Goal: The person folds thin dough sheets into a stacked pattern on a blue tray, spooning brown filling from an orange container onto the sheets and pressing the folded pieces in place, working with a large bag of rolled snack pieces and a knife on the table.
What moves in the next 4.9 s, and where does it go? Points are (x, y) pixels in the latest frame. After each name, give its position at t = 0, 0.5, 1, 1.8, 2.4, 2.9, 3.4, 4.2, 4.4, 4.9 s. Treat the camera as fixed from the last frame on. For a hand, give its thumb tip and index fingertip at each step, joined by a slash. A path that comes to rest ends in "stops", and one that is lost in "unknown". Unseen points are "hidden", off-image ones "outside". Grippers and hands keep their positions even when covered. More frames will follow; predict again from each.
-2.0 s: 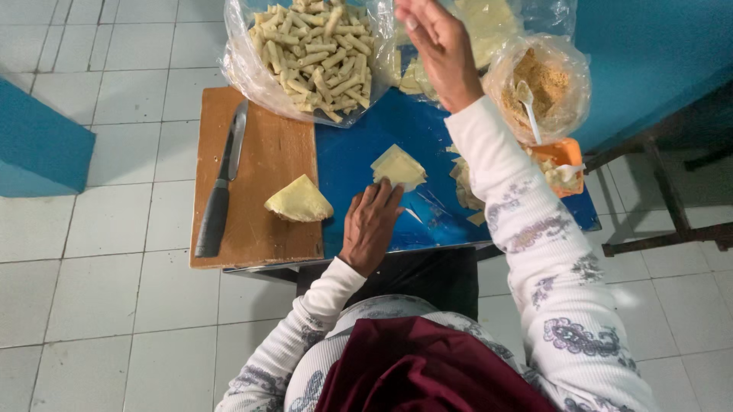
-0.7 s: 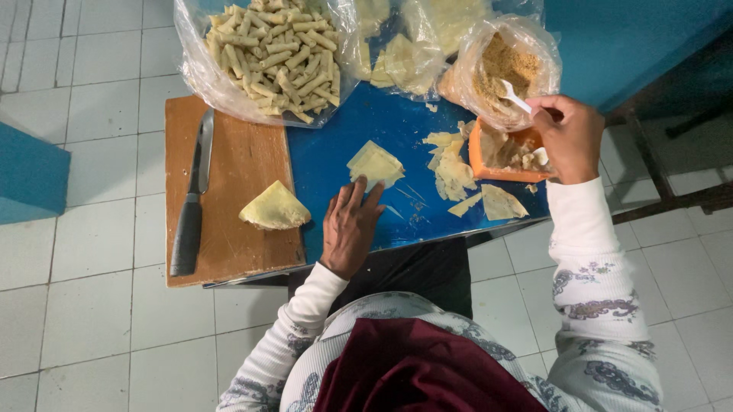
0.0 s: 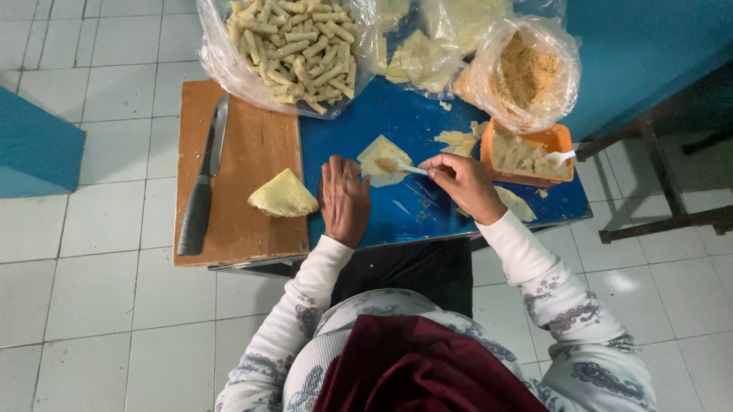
white plastic spoon for brown filling: (403, 167) (402, 170) (537, 70) (528, 78) stops
thin dough wrapper: (384, 160) (384, 160) (384, 160) (388, 160) (386, 160) (385, 157) (386, 157) (384, 158) (386, 153) (383, 142)
left hand: (367, 176)/(358, 169) (366, 166)/(363, 171) (371, 170)/(367, 160) (372, 170)/(370, 157) (392, 185)/(383, 154) (383, 149)/(382, 152) (385, 166)/(383, 158) (381, 159)/(383, 146) (380, 154)/(380, 148) (371, 170)/(376, 151)
right hand: (430, 173)/(423, 168) (435, 175)/(425, 168) (555, 94)/(547, 82) (413, 170)/(416, 166) (401, 171)/(399, 166) (391, 155)/(395, 152) (389, 165)/(389, 153) (384, 156)/(381, 148) (394, 160)/(382, 142) (401, 141)/(371, 119)

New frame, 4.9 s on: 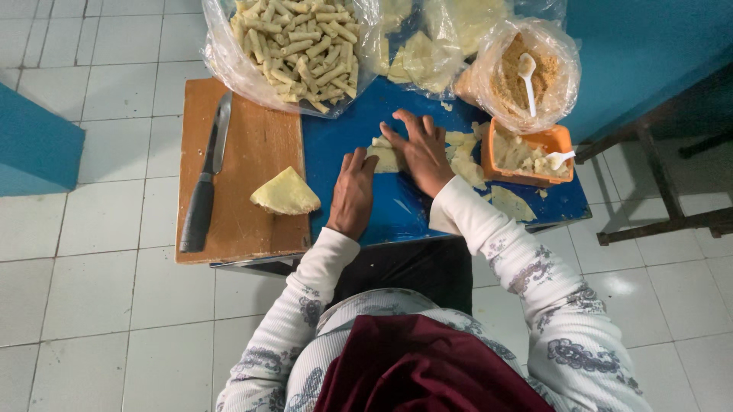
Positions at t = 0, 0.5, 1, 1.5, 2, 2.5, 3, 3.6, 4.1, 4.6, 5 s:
white plastic spoon for brown filling: (528, 80) (528, 80) (526, 76) (524, 71) (527, 104) (532, 100) (423, 166) (398, 198) (473, 140) (524, 93) (524, 93)
thin dough wrapper: (385, 161) (385, 161) (385, 161) (385, 161) (385, 161) (406, 152) (385, 193) stops
left hand: (371, 170)/(377, 151) (373, 170)/(378, 148) (377, 152)/(365, 142) (377, 146)/(360, 130) (369, 143)/(366, 130) (398, 136)/(394, 113) (364, 195)/(354, 173) (365, 201)/(358, 177) (374, 202)/(367, 180) (379, 213)/(373, 189) (381, 215)/(375, 191)
right hand: (402, 142)/(372, 120) (371, 125)/(368, 98) (480, 25)/(477, 14) (522, 86)/(537, 89) (544, 111)/(548, 118) (552, 108)/(556, 107) (454, 176)/(450, 171) (428, 205)/(425, 199) (501, 162)/(503, 159) (436, 186)/(434, 181) (408, 214)/(408, 198)

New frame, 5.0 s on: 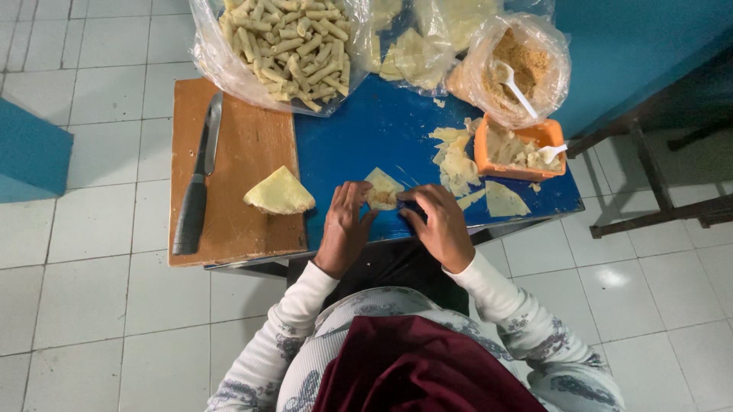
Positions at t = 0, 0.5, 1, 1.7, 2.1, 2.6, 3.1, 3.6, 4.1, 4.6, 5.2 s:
thin dough wrapper: (383, 190) (381, 191) (380, 188) (378, 187) (379, 187) (378, 187) (379, 188) (377, 183) (375, 175) (355, 57) hidden
left hand: (376, 213)/(369, 189) (378, 218)/(377, 195) (370, 192)/(373, 191) (372, 210)/(374, 191) (368, 186)/(367, 186) (374, 198)/(374, 190) (372, 196)/(377, 186) (364, 195)/(365, 178) (367, 196)/(361, 188) (368, 188)/(363, 185) (385, 186)/(378, 167)
right hand: (403, 211)/(403, 195) (406, 211)/(397, 199) (391, 187)/(392, 178) (386, 198)/(385, 189) (386, 194)/(386, 187) (384, 194)/(385, 188) (384, 192)/(387, 185) (394, 193)/(385, 178) (389, 178)/(372, 157) (375, 50)/(361, 29) (522, 109)/(532, 105)

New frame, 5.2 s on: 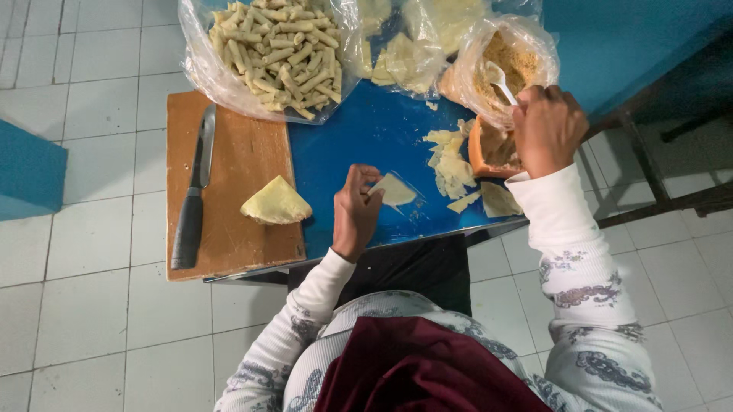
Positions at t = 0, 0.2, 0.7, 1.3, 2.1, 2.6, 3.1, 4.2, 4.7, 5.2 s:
white plastic spoon for brown filling: (503, 84) (500, 84) (507, 103) (485, 115) (383, 204) (383, 205) (393, 205) (505, 77) stops
thin dough wrapper: (393, 191) (385, 193) (376, 202) stops
left hand: (381, 190)/(374, 172) (368, 200)/(359, 176) (355, 208)/(347, 184) (354, 213)/(342, 190) (355, 210)/(344, 192) (357, 208)/(349, 189) (359, 206)/(353, 191) (371, 221)/(359, 199) (375, 225)/(366, 204) (364, 208)/(371, 207)
right hand: (515, 108)/(524, 104) (511, 105)/(520, 101) (525, 110)/(528, 112) (510, 126)/(508, 125) (414, 205)/(413, 201) (426, 206)/(415, 206) (431, 210)/(427, 206) (399, 215)/(392, 204) (386, 212)/(381, 203) (384, 198)/(380, 193)

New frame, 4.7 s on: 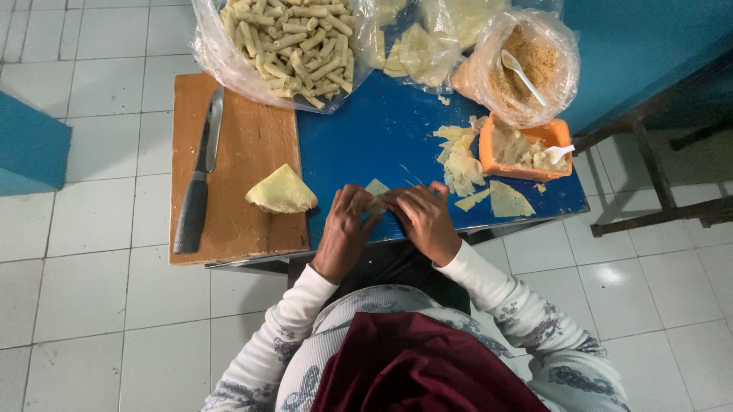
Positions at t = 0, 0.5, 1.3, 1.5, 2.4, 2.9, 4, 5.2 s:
wedge-shaped stack of dough sheets: (282, 192) (282, 192) (282, 192) (282, 192) (282, 192) (282, 192) (302, 197) (374, 185)
thin dough wrapper: (377, 197) (377, 193) (376, 190) (376, 189) (375, 187) (367, 183) (364, 168) hidden
left hand: (379, 219)/(371, 197) (368, 201)/(375, 201) (372, 202)/(369, 196) (374, 197)/(372, 194) (371, 190)/(371, 183) (343, 192)/(342, 175) (302, 202)/(282, 187) (369, 192)/(367, 174)
right hand: (390, 206)/(386, 197) (389, 192)/(385, 187) (382, 201)/(383, 194) (382, 197)/(381, 191) (390, 193)/(383, 181) (387, 193)/(375, 179) (373, 159)/(361, 163) (383, 189)/(384, 163)

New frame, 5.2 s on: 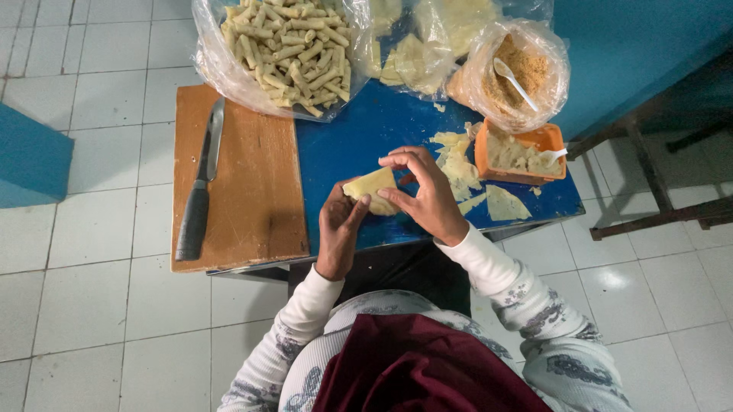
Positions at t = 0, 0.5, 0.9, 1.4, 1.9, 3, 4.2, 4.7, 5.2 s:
wedge-shaped stack of dough sheets: (372, 191) (422, 172) (375, 177) (369, 190) (361, 196) (363, 191) (357, 195) (359, 194) (360, 201)
thin dough wrapper: hidden hidden hidden (372, 180) (403, 123) (392, 152) stops
thin dough wrapper: hidden hidden hidden hidden hidden (367, 181) (381, 156) stops
left hand: (368, 198)/(366, 181) (373, 196)/(369, 174) (363, 188)/(363, 185) (367, 191)/(361, 186) (350, 198)/(348, 198) (361, 194)/(356, 194) (343, 200)/(343, 202) (349, 198)/(348, 198) (351, 199)/(347, 199)
right hand: (382, 195)/(382, 170) (429, 173)/(434, 151) (376, 193)/(385, 175) (384, 182)/(381, 186) (405, 116)/(405, 117) (378, 199)/(378, 194) (390, 168)/(388, 165) (378, 196)/(379, 181) (390, 175)/(387, 175)

